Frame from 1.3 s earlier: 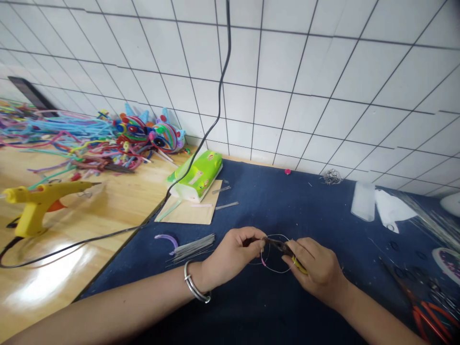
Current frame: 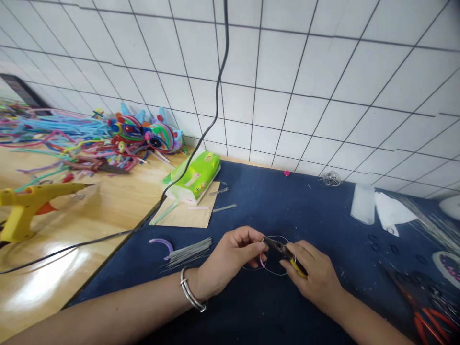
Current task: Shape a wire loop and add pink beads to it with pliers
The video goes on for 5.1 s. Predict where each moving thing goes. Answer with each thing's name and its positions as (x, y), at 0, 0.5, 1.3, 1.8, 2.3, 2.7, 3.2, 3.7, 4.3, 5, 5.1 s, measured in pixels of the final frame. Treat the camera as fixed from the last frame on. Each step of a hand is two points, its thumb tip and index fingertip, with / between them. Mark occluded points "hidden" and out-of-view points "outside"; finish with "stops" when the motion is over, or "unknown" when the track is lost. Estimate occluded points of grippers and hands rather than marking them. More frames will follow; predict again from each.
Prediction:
wire loop with pink beads: (272, 255) (271, 256) (271, 259) (267, 257) (263, 254) (264, 256) (264, 257) (264, 258) (265, 258) (259, 255) (259, 255)
left hand: (267, 244)/(265, 242) (263, 239)/(265, 242) (261, 245)/(262, 249) (261, 240)/(260, 248) (260, 238)/(260, 245) (262, 243)/(261, 251) (263, 245)/(263, 252) (263, 245)/(263, 253) (263, 244)/(262, 252) (255, 240)/(262, 244) (256, 240)/(262, 244)
right hand: (288, 262)/(284, 249) (288, 262)/(285, 249) (288, 263)/(284, 249) (288, 262)/(286, 248) (291, 260)/(289, 245) (292, 261)/(289, 249) (293, 262)/(289, 251) (294, 263)/(289, 251) (299, 260)/(289, 248) (289, 272)/(285, 270) (289, 271)/(285, 272)

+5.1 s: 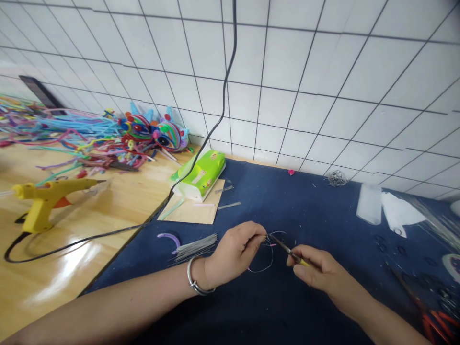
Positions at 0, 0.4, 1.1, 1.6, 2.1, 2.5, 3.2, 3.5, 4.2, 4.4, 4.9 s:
yellow-handled pliers: (292, 254) (289, 259) (289, 260) (289, 261) (290, 261) (291, 259) (303, 247) (300, 247) (292, 245) stops
left hand: (261, 237)/(268, 241) (262, 238)/(268, 243) (263, 241)/(267, 246) (265, 239)/(266, 246) (267, 237)/(266, 244) (271, 241)/(270, 242) (267, 234)/(268, 237) (268, 237)/(271, 238) (265, 242)/(272, 246) stops
right hand: (294, 268)/(290, 269) (296, 270)/(290, 277) (293, 270)/(289, 277) (287, 269)/(287, 275) (289, 270)/(287, 273) (288, 268)/(286, 267) (299, 259)/(298, 245) (300, 254)/(300, 240) (308, 254)/(297, 242) stops

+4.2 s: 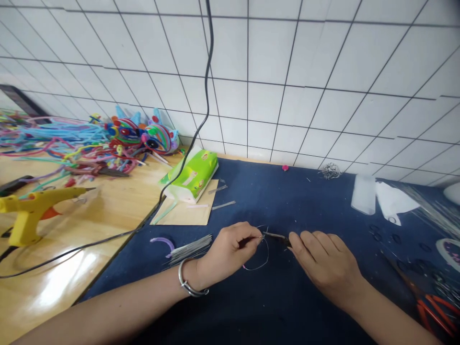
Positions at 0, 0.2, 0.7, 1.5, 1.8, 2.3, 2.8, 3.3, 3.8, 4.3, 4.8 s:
yellow-handled pliers: (286, 241) (286, 241) (286, 242) (289, 249) (289, 256) (288, 260) (289, 260) (289, 261) (289, 261) (287, 264) (305, 236)
left hand: (258, 239)/(265, 243) (258, 239)/(266, 243) (257, 239)/(264, 243) (258, 235)/(261, 237) (264, 244)/(266, 248) (265, 247)/(266, 254) (266, 245)/(268, 249) (266, 246)/(265, 255) (266, 245)/(266, 248) (267, 248)/(264, 254) (258, 232)/(257, 239)
right hand: (302, 248)/(291, 237) (301, 249)/(291, 239) (301, 250)/(292, 239) (288, 260)/(288, 251) (286, 269)/(285, 256) (288, 276)/(286, 262) (288, 275)/(288, 264) (287, 276)/(286, 263) (287, 274)/(289, 266) (285, 277)/(288, 273) (298, 247)/(299, 239)

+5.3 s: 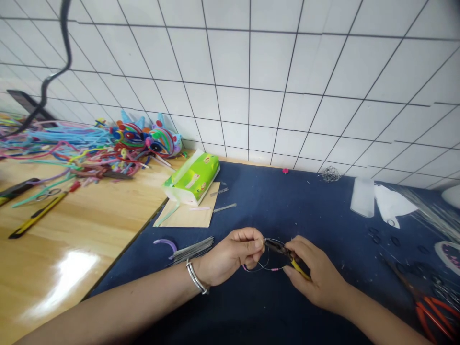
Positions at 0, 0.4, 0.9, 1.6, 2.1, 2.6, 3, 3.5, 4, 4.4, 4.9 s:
wire loop with pink beads: (267, 256) (269, 258) (269, 259) (268, 264) (257, 253) (257, 254) (255, 252) (254, 250) (254, 251) stops
yellow-handled pliers: (290, 254) (291, 258) (290, 258) (289, 261) (292, 240) (287, 235) stops
left hand: (262, 242)/(261, 248) (263, 244)/(261, 249) (264, 245)/(263, 249) (265, 247)/(262, 253) (256, 236)/(254, 243) (254, 241)/(256, 237) (248, 239)/(253, 240) (244, 236)/(249, 237) (245, 237)/(248, 237) (244, 236)/(249, 236) (243, 244)/(252, 242)
right hand: (290, 269)/(287, 258) (296, 271)/(287, 259) (295, 271)/(287, 259) (293, 272)/(286, 264) (291, 251)/(290, 234) (283, 263)/(266, 252) (282, 263)/(266, 252) (283, 263)/(267, 253) (283, 264)/(267, 253) (285, 264)/(263, 257) (286, 263)/(264, 258)

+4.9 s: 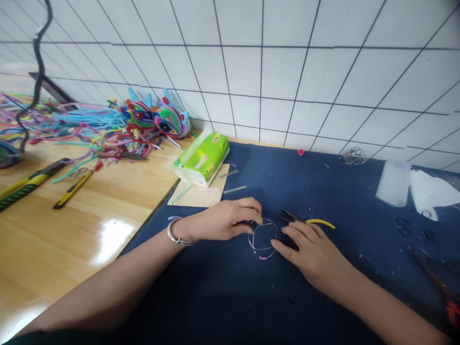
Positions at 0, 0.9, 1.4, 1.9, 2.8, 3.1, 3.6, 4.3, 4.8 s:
left hand: (253, 227)/(263, 226) (248, 242)/(261, 249) (248, 239)/(256, 248) (247, 237)/(254, 244) (256, 230)/(260, 230) (257, 228)/(258, 229) (260, 217)/(262, 218) (258, 217)/(264, 216) (255, 219)/(264, 216)
right hand: (298, 249)/(274, 242) (293, 248)/(275, 241) (294, 249)/(277, 241) (292, 250)/(274, 243) (293, 245)/(276, 239) (294, 233)/(283, 229) (285, 223)/(287, 226) (284, 224)/(286, 226) (280, 226)/(285, 225)

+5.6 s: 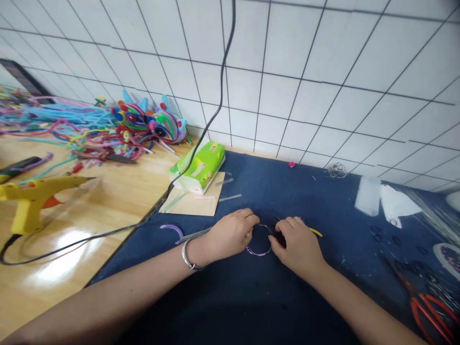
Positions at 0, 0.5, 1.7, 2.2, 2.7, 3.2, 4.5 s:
wire loop with pink beads: (259, 240) (259, 239) (263, 229) (269, 241) (273, 250) (272, 252) (272, 257)
yellow-handled pliers: (293, 227) (292, 234) (295, 233) (291, 239) (291, 241) (291, 241) (289, 246)
left hand: (251, 228)/(260, 226) (258, 227)/(257, 230) (255, 209)/(258, 210) (265, 224)/(267, 228) (271, 234)/(274, 234) (270, 236)/(271, 239) (267, 239)/(272, 243)
right hand: (275, 235)/(279, 234) (297, 243)/(295, 228) (291, 240)/(293, 230) (287, 244)/(289, 235) (287, 246)/(288, 241) (288, 247)/(287, 238) (289, 253)/(285, 251)

